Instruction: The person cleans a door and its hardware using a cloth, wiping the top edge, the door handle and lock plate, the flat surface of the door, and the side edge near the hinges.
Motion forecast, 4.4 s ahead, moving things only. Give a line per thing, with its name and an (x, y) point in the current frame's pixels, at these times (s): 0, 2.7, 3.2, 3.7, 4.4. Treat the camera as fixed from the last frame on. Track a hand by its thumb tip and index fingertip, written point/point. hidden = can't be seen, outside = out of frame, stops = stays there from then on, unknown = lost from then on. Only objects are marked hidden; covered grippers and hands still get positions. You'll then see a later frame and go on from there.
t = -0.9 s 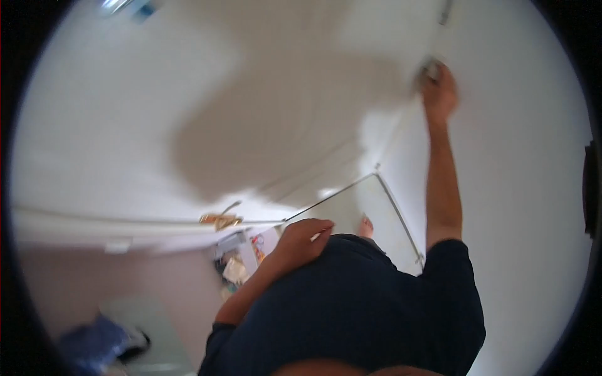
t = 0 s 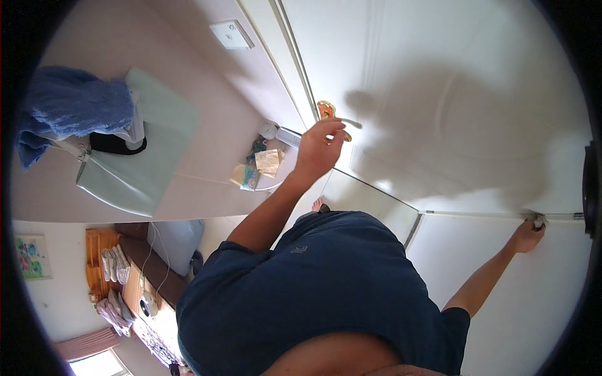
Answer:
crumpled white cloth: (538, 222) hidden (525, 204) (502, 210) (499, 207)
left hand: (343, 133)/(344, 125) (325, 104)/(320, 94) (336, 121)/(339, 116) (336, 120)/(337, 115) (390, 118)/(400, 115)

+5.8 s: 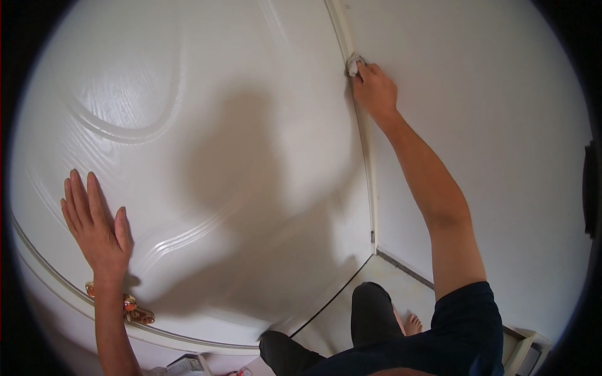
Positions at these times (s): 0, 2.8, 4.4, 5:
crumpled white cloth: (355, 64) (375, 214) (375, 237) (367, 231)
right hand: (359, 77)/(358, 65) (375, 220)/(376, 215) (375, 237)/(372, 239) (367, 237)/(367, 230)

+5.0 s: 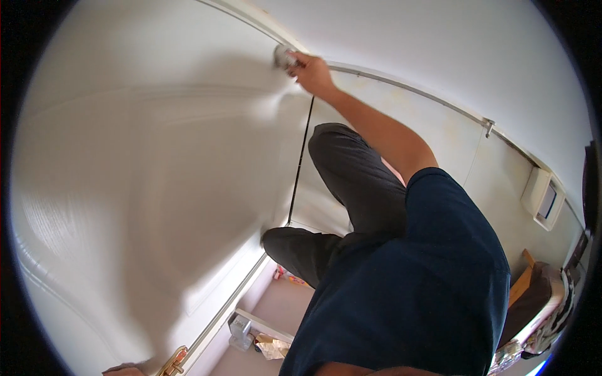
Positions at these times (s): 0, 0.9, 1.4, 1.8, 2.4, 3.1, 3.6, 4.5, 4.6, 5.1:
crumpled white cloth: (286, 58) (253, 56) (256, 49) outside hidden hidden hidden hidden hidden hidden
right hand: (290, 66)/(286, 57) (251, 58)/(251, 56) (248, 48)/(253, 37) outside unknown

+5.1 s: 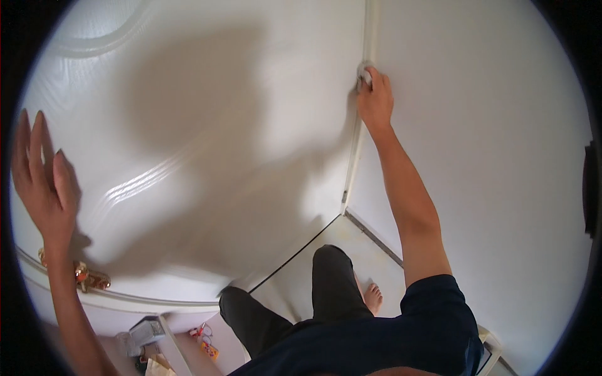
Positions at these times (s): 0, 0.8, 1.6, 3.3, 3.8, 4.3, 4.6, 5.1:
crumpled white cloth: (365, 74) (308, 45) (256, 82) (281, 71) (178, 143) (180, 146) (186, 151) (183, 155)
left hand: (51, 152)/(45, 114) (67, 138)/(56, 97) (80, 157)/(63, 118) unknown
right hand: (364, 82)/(366, 69) (315, 60)/(311, 40) (268, 92)/(252, 73) (284, 81)/(279, 61) (195, 146)/(170, 138) (196, 146)/(173, 144) (210, 160)/(186, 152) (204, 166)/(176, 157)

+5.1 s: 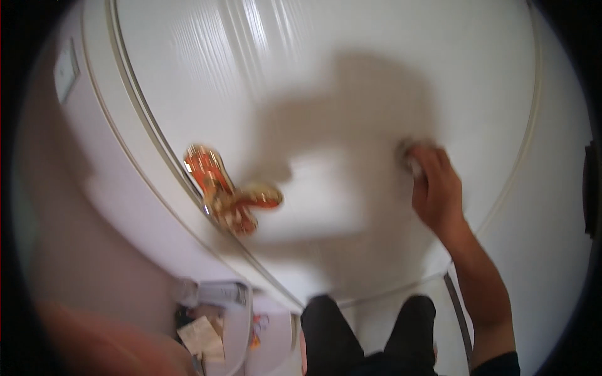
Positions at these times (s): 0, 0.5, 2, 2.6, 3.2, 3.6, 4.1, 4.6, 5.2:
crumpled white cloth: (412, 157) (404, 149) (286, 134) (281, 101) (285, 67) (322, 119) (286, 233) (277, 244) (272, 202)
left hand: (228, 374)/(213, 332) outside/(183, 354) (290, 319)/(288, 318) (295, 326)/(296, 322) (309, 348)/(303, 343) outside outside (284, 370)/(262, 361) (277, 372)/(256, 365)
right hand: (422, 174)/(412, 155) (425, 159)/(408, 147) (308, 137)/(292, 128) (306, 97)/(287, 90) (306, 71)/(287, 62) (341, 113)/(327, 108) (298, 229)/(290, 231) (287, 241)/(282, 242) (279, 209)/(273, 208)

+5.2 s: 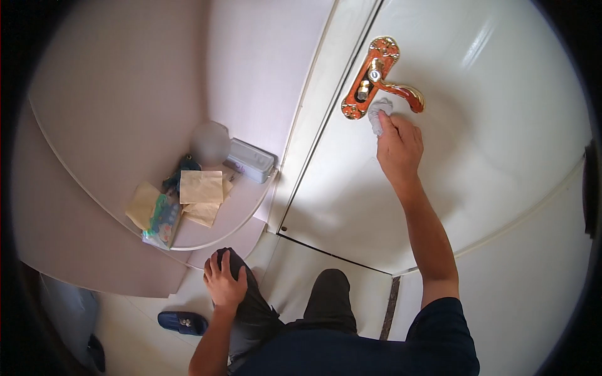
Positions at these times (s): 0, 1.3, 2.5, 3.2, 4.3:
crumpled white cloth: (379, 114) (351, 112) (338, 118) (350, 127) (325, 138)
left hand: (242, 269)/(227, 251) (235, 270)/(221, 254) (225, 271)/(210, 256) (218, 273)/(203, 259) (198, 283)/(182, 272)
right hand: (378, 122)/(377, 117) (358, 120)/(352, 114) (345, 126)/(339, 121) (357, 132)/(352, 128) (325, 147)/(324, 145)

